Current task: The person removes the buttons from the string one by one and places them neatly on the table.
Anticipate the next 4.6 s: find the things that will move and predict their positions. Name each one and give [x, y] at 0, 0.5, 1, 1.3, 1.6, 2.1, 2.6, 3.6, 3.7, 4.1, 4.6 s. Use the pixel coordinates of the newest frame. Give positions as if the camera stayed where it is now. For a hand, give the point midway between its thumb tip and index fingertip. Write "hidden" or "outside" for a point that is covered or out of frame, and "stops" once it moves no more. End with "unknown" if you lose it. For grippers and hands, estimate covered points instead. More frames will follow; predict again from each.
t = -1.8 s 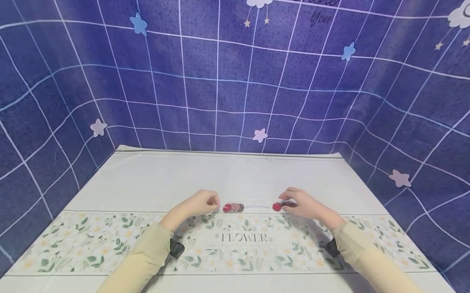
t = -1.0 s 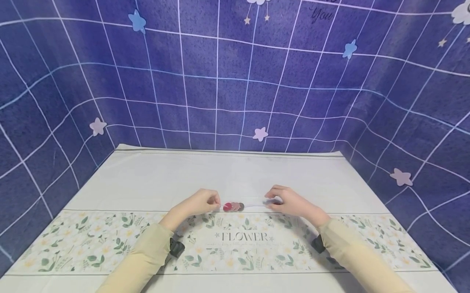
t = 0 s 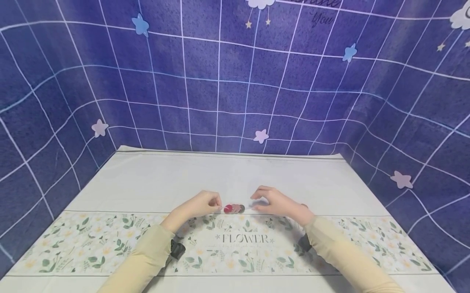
right hand: [247, 203] [241, 204] [234, 205] [231, 206] [232, 207] [233, 209] [232, 210] [233, 211] [233, 211] [235, 211] [238, 210]

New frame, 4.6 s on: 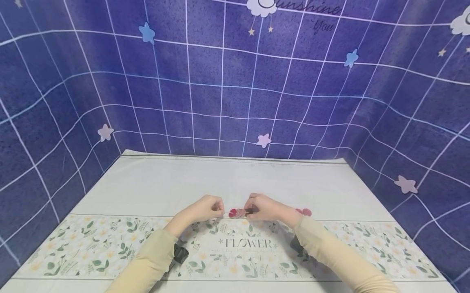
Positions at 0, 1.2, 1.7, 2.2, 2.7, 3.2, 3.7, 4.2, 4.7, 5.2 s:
dark brown button: [249, 211] [257, 211] [260, 211] [263, 211] [266, 211] [268, 211] [270, 211] [272, 211] stops
right hand: [241, 214] [249, 213] [253, 213] [256, 213] [259, 213] [261, 213] [263, 212] [265, 212] [267, 212] [269, 211]

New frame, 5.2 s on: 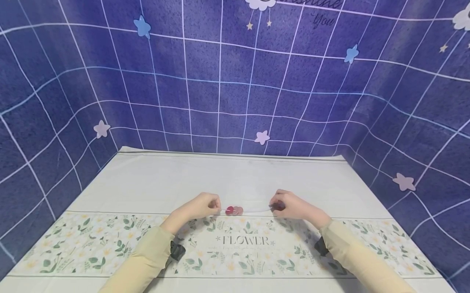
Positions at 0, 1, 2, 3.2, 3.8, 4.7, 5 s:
dark brown button: [273, 208] [278, 207] [286, 205] [294, 205] [299, 205] [305, 206] [307, 207]
right hand: [266, 209] [271, 207] [280, 206] [289, 205] [294, 205] [301, 206] [302, 206]

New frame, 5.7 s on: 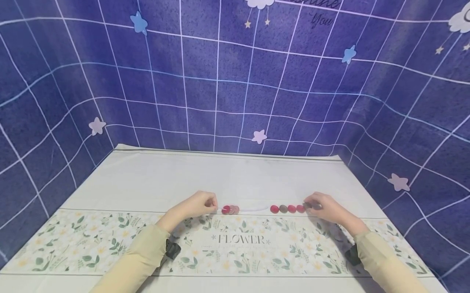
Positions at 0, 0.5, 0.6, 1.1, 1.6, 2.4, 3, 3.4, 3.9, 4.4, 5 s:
right hand: [302, 206] [302, 207] [302, 208] [302, 209] [302, 208] [303, 207] [299, 204] [294, 205] [288, 207] [284, 206] [279, 206]

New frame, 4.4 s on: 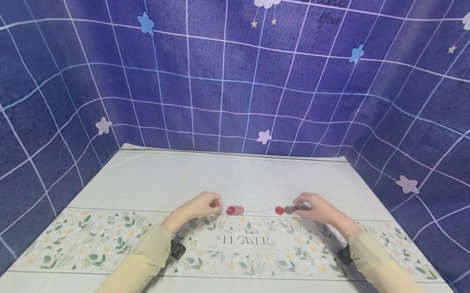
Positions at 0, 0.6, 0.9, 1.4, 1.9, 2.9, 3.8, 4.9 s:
right hand: [289, 207] [284, 207] [282, 206] [278, 205] [272, 206] [259, 206] [253, 206] [244, 207]

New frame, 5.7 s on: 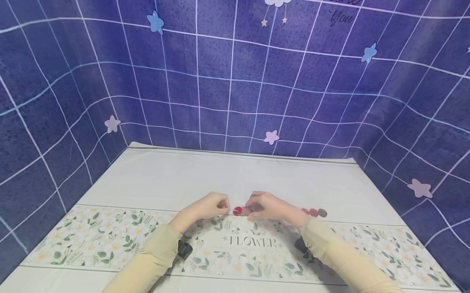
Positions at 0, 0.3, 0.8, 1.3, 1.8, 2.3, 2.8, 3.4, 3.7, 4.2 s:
dusty pink button: [247, 211] [247, 211] [247, 211] [247, 211] [247, 210] [248, 211] [250, 211] [252, 211] [254, 211] [256, 210]

